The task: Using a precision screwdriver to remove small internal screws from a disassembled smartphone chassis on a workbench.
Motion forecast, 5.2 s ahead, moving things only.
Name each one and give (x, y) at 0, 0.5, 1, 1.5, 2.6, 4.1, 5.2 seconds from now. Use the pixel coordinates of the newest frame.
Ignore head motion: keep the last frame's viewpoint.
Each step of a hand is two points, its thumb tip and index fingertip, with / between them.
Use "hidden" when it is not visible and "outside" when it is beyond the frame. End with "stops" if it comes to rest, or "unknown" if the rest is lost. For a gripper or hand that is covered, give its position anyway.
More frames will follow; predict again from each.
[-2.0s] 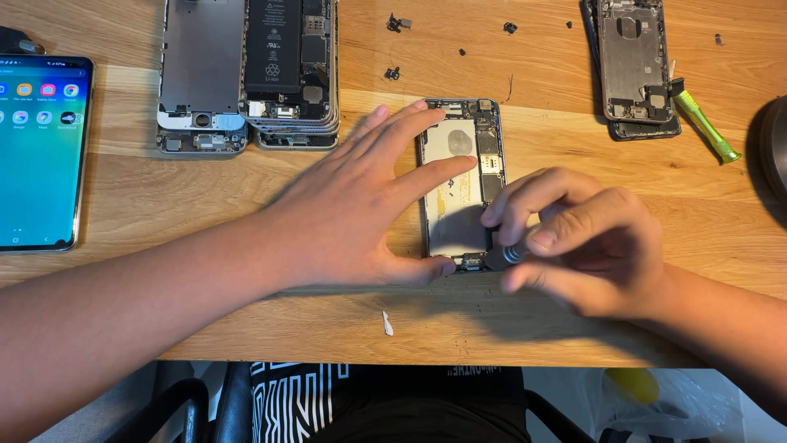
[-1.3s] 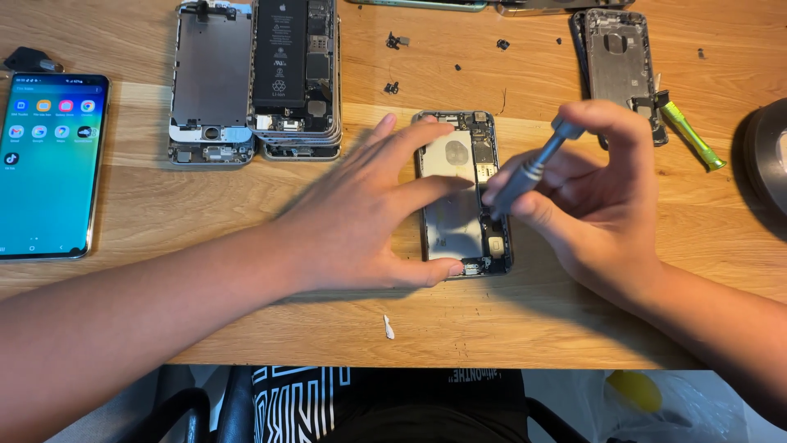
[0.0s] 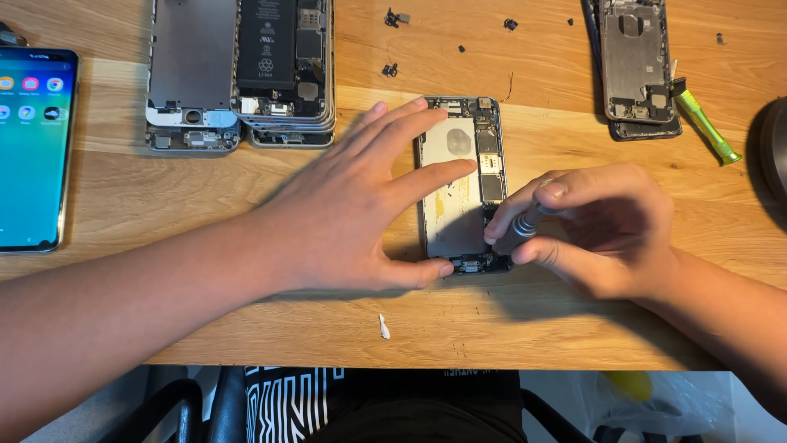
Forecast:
gray precision screwdriver: (524, 226) (516, 240) (575, 127) (560, 214) (551, 248) (555, 247) (562, 243)
left hand: (447, 280)/(473, 167) (447, 281)/(466, 160) (413, 211)/(461, 147) (417, 212)/(459, 143) (409, 211)/(455, 147) (423, 217)/(452, 148) (454, 225)/(456, 137)
right hand: (524, 259)/(555, 201) (517, 275)/(540, 222) (568, 146)/(623, 56) (553, 243)/(599, 173) (554, 280)/(591, 229) (565, 274)/(591, 233) (551, 290)/(610, 222)

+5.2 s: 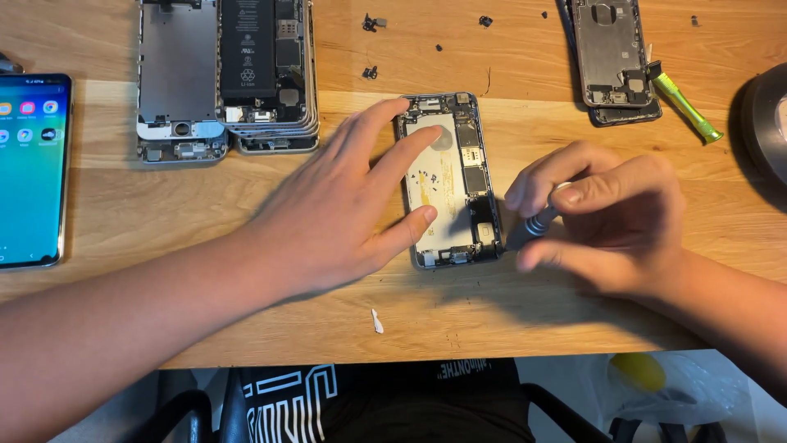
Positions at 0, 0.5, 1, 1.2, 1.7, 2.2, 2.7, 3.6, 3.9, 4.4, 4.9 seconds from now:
gray precision screwdriver: (536, 224) (524, 228) (515, 225) (531, 203) (574, 93) (469, 130) (460, 136) (482, 135) (483, 138) (484, 143) (457, 205)
left hand: (433, 215)/(431, 131) (431, 220)/(430, 129) (431, 220)/(429, 127) (432, 218)/(430, 127) (418, 206)/(431, 125) (412, 211)/(427, 130) (424, 212)/(418, 169) (438, 218)/(443, 194) (435, 212)/(443, 192) (441, 218)/(446, 185) (387, 222)/(408, 237)
right hand: (531, 272)/(577, 200) (547, 236)/(543, 212) (533, 260)/(534, 200) (532, 241)/(557, 169) (557, 120)/(625, 22) (460, 163)/(491, 85) (454, 175)/(480, 93) (472, 175)/(522, 84) (471, 181)/(523, 94) (472, 184)/(526, 100) (456, 250)/(484, 176)

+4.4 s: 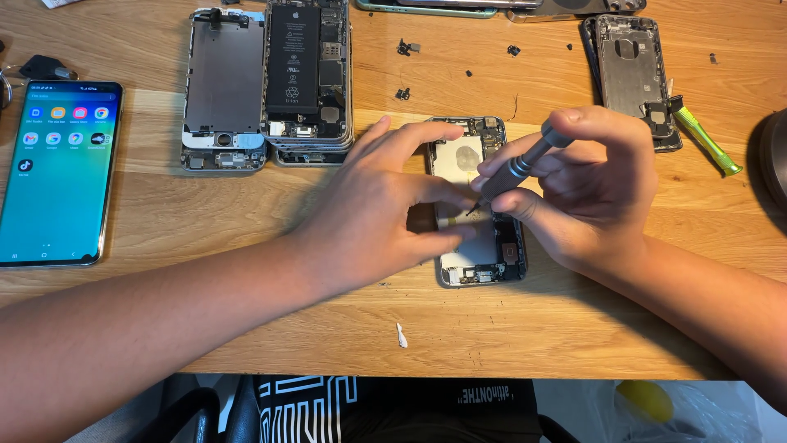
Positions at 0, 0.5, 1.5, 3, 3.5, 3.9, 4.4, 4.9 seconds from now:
gray precision screwdriver: (518, 167) (489, 226) (473, 245) (473, 252) (507, 141) (502, 138) (507, 136) (517, 136)
left hand: (470, 237)/(475, 205) (416, 238)/(438, 254) (422, 220)/(441, 240) (428, 221)/(445, 241) (416, 192)/(451, 182) (421, 199)/(447, 177) (451, 216)/(455, 185) (465, 215)/(455, 209)
right hand: (502, 206)/(563, 130) (485, 269)/(520, 200) (466, 278)/(487, 226) (477, 283)/(488, 245) (498, 172)/(541, 99) (491, 168)/(531, 97) (497, 166)/(542, 88) (505, 165)/(560, 86)

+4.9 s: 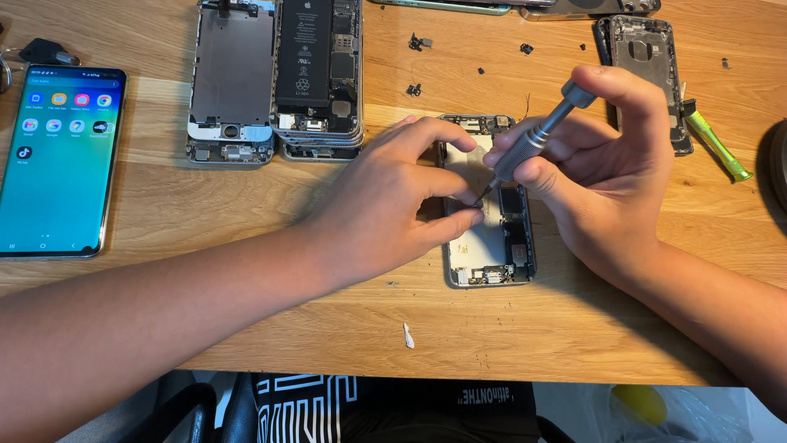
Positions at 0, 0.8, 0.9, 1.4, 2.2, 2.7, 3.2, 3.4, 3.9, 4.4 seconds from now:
gray precision screwdriver: (532, 139) (530, 136) (527, 141) (524, 155) (541, 151) (538, 154) (544, 165) (536, 191) (514, 233) (509, 238)
left hand: (475, 218)/(465, 211) (475, 222)/(469, 196) (477, 214)/(477, 200) (460, 180)/(469, 169) (474, 226)/(477, 215) (477, 220)/(480, 207) (475, 242)/(482, 204) (441, 234)/(454, 237) (426, 270)/(444, 278) (424, 265)/(445, 278)
right hand: (518, 168)/(580, 89) (517, 166)/(574, 85) (512, 170)/(572, 91) (513, 180)/(557, 112) (526, 177)/(592, 103) (526, 181)/(593, 113) (532, 193)/(601, 125) (525, 220)/(590, 154) (520, 269)/(546, 204) (514, 275)/(541, 212)

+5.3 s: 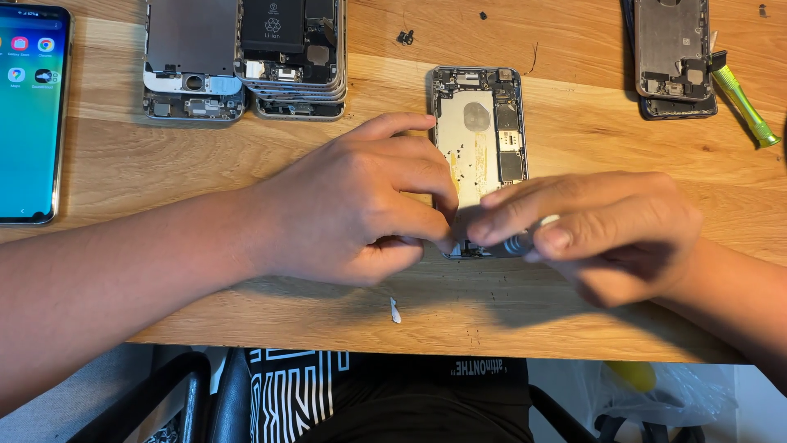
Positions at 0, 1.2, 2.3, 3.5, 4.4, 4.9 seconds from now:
gray precision screwdriver: (514, 245) (526, 238) (530, 107) (536, 93) (542, 99) (543, 102)
left hand: (425, 234)/(440, 249) (427, 245)/(445, 249) (414, 174)/(439, 195) (450, 172)/(477, 154) (463, 183)/(470, 171) (466, 185)/(481, 163)
right hand: (550, 255)/(541, 247) (564, 239)/(569, 232) (513, 145)/(578, 56) (513, 144)/(589, 29) (514, 145)/(606, 37) (517, 149)/(610, 40)

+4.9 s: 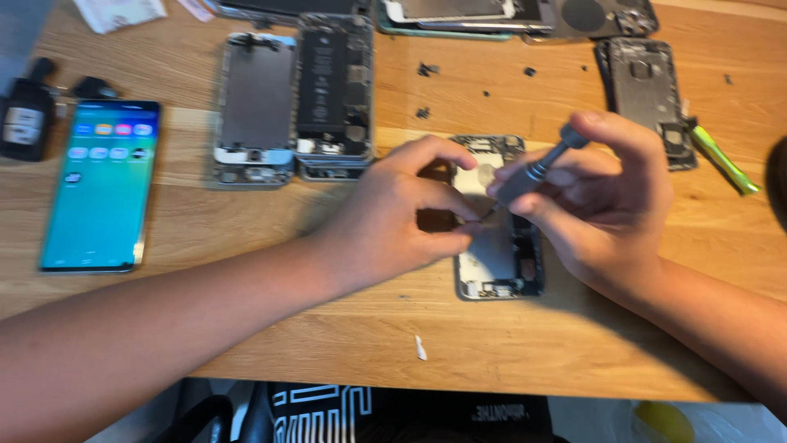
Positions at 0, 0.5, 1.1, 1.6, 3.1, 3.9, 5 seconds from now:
gray precision screwdriver: (534, 171) (576, 161) (572, 164) (570, 213) (544, 256) (530, 155) (541, 169)
open phone chassis with empty white battery bay: (497, 217) (494, 211) (490, 209) (489, 197) stops
left hand: (475, 236)/(487, 218) (471, 260)/(474, 239) (470, 296)/(461, 271) (468, 282)/(463, 264) (451, 274)/(453, 266) (442, 221)/(454, 226) (479, 233)/(476, 216)
right hand: (516, 206)/(579, 129) (563, 198)/(631, 119) (560, 199)/(623, 122) (559, 245)/(620, 177) (574, 268)/(579, 238) (515, 186)/(559, 116) (516, 193)/(594, 139)

